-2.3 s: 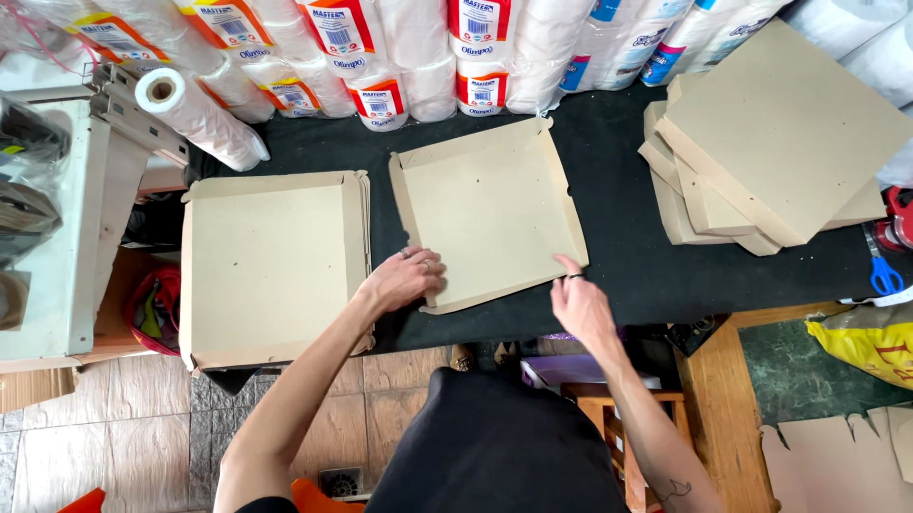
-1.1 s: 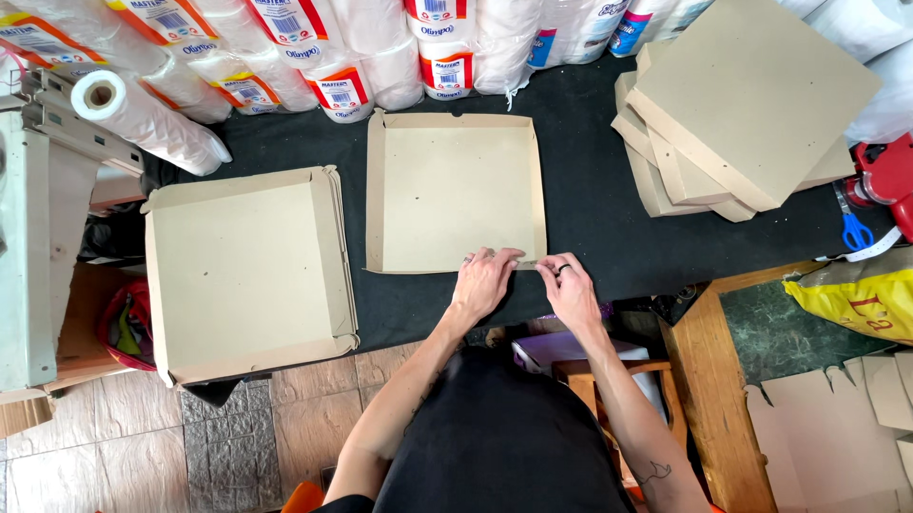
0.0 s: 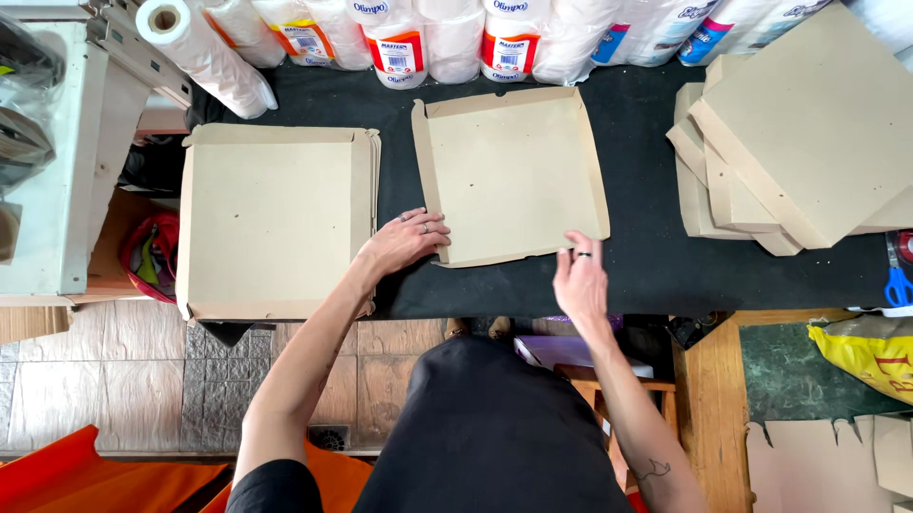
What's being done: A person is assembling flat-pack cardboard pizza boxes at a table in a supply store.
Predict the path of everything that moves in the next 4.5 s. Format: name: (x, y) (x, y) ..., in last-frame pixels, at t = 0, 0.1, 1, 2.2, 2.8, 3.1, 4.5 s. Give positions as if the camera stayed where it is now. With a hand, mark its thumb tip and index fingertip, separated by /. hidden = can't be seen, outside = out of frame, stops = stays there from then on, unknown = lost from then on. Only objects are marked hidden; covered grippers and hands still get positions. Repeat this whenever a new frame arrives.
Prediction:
brown cardboard pizza box: (511, 175) (508, 179) (482, 179) (505, 185) (485, 178) (484, 178) (637, 215)
left hand: (439, 250)/(444, 241) (448, 255)/(446, 247) (530, 264)/(527, 268) (451, 253)/(444, 240) (533, 261)/(521, 266) (533, 261)/(523, 266) (573, 178)/(561, 139)
right hand: (563, 252)/(565, 233) (514, 275)/(515, 256) (552, 271)/(555, 266) (494, 296)/(493, 268) (555, 272)/(559, 271) (546, 272)/(551, 274) (729, 306)/(816, 294)

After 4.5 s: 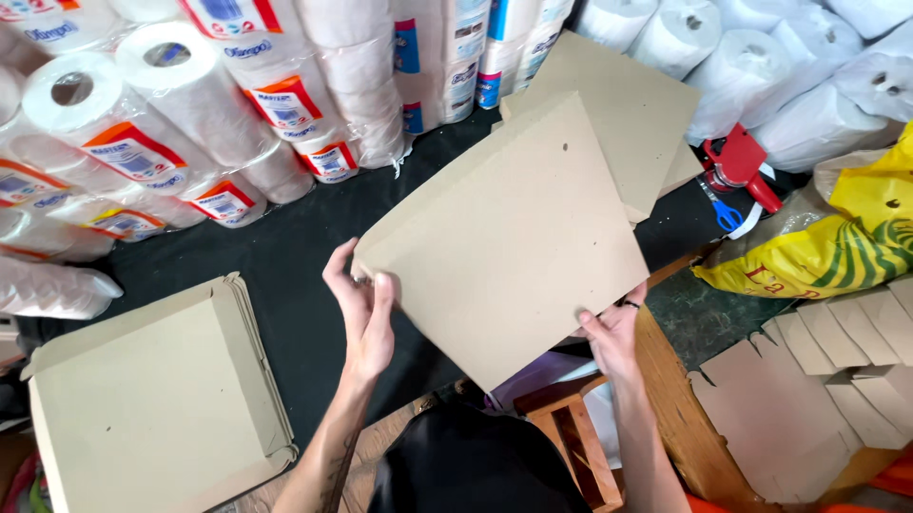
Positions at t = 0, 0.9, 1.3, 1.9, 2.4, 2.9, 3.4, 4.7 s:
brown cardboard pizza box: (506, 242) (632, 94) (576, 144) stops
brown cardboard pizza box: (154, 406) (154, 406) (154, 406) (154, 406) (154, 406) (154, 406) (136, 419) (306, 354)
left hand: (379, 280)/(357, 250) (522, 69)/(507, 80) (475, 179)/(462, 179) (271, 452)/(223, 456) (266, 477)/(239, 481) (257, 482)/(250, 478) (261, 481)/(251, 478) (190, 429)/(193, 407)
right hand: (584, 309)/(641, 269) (709, 124)/(738, 134) (660, 194)/(683, 191) (368, 419)/(363, 410) (295, 477)/(287, 466) (274, 468)/(257, 447) (252, 461)/(251, 436) (392, 343)/(379, 306)

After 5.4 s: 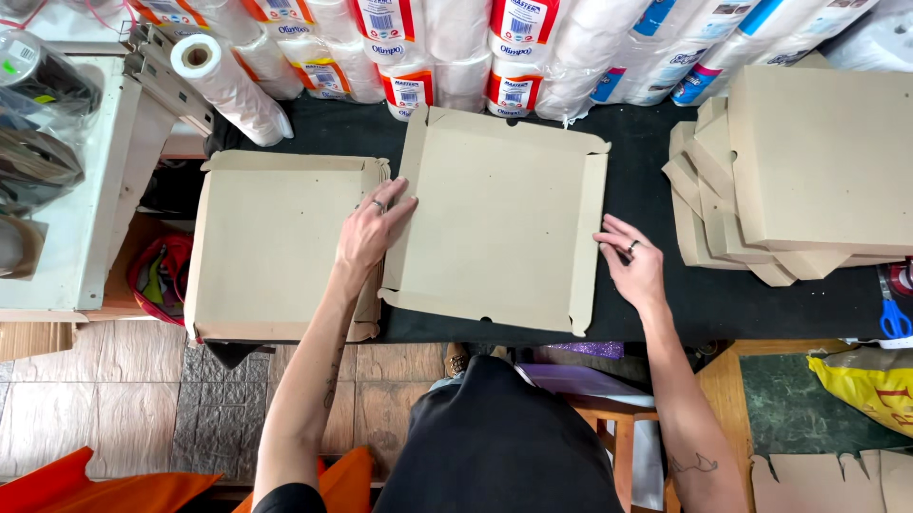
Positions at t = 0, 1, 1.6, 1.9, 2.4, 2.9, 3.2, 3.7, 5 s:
left hand: (397, 211)/(413, 204) (561, 292)/(554, 294) (560, 288)/(556, 291) (556, 293)/(553, 290) (429, 282)/(441, 264) (505, 309)/(490, 297) (537, 291)/(528, 290) (543, 286)/(535, 289) (514, 296)/(502, 289)
right hand: (605, 248)/(596, 236) (592, 299)/(591, 293) (577, 296)/(575, 291) (572, 295)/(572, 286) (599, 277)/(597, 263) (509, 335)/(522, 317) (567, 295)/(569, 293) (557, 288)/(562, 289) (527, 316)/(533, 304)

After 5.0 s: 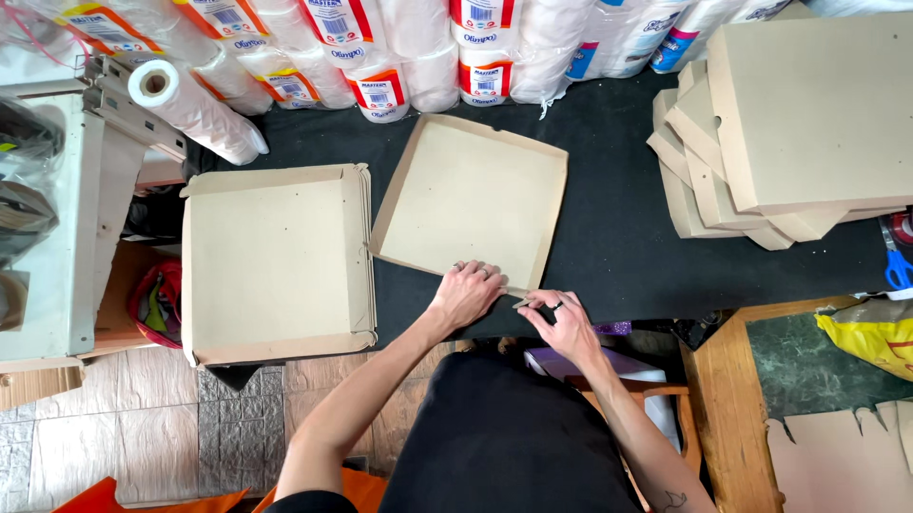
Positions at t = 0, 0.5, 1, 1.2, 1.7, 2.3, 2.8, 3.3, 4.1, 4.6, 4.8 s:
brown cardboard pizza box: (471, 204) (474, 204) (468, 206) (468, 204) (465, 204) (468, 208) (468, 211) (485, 220) (621, 210) (889, 114) (907, 71)
left hand: (507, 291)/(494, 285) (532, 273)/(527, 276) (529, 273)/(524, 274) (530, 274)/(522, 273) (382, 273)/(405, 261) (513, 296)/(505, 291) (528, 283)/(526, 281) (547, 293)/(545, 292) (500, 206)/(479, 173) (729, 111)/(701, 89) (771, 71)/(733, 60)
right hand: (521, 311)/(526, 298) (553, 273)/(557, 269) (546, 274)/(546, 270) (544, 272)/(548, 268) (552, 275)/(555, 266) (528, 307)/(529, 300) (538, 286)/(534, 284) (568, 287)/(576, 268) (691, 298)/(730, 281) outside outside

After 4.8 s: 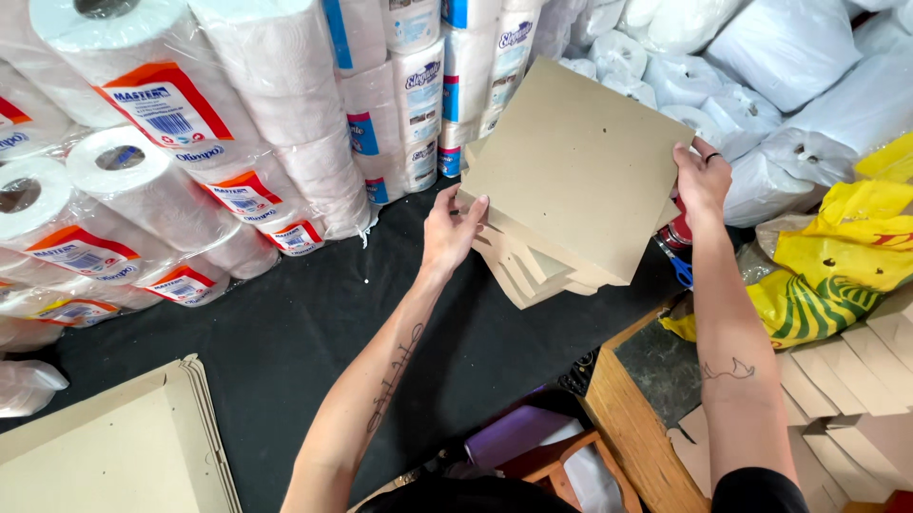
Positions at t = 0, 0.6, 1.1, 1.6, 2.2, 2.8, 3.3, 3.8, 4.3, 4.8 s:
brown cardboard pizza box: (107, 456) (107, 456) (107, 456) (107, 456) (99, 501) outside outside outside outside outside
left hand: (485, 197)/(463, 187) (478, 211)/(459, 212) (266, 484)/(249, 471) outside outside outside outside outside outside unknown
right hand: (674, 145)/(691, 141) (656, 158)/(679, 149) (373, 446)/(369, 443) outside outside outside outside outside outside outside

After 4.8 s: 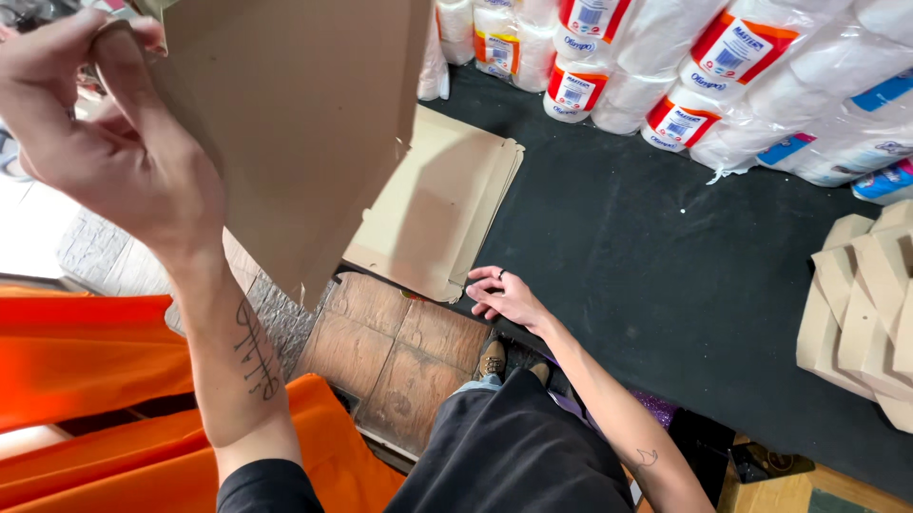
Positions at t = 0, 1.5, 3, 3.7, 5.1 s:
brown cardboard pizza box: (292, 121) (605, 250) (612, 250) (631, 232) (638, 244)
left hand: (100, 30)/(102, 25) (660, 346)/(655, 344) (540, 312)/(538, 298) (649, 331)/(638, 330) (545, 285)/(555, 275)
right hand: (468, 289)/(468, 279) (696, 362)/(706, 344) (620, 354)/(614, 334) (672, 358)/(674, 355) (634, 341)/(637, 321)

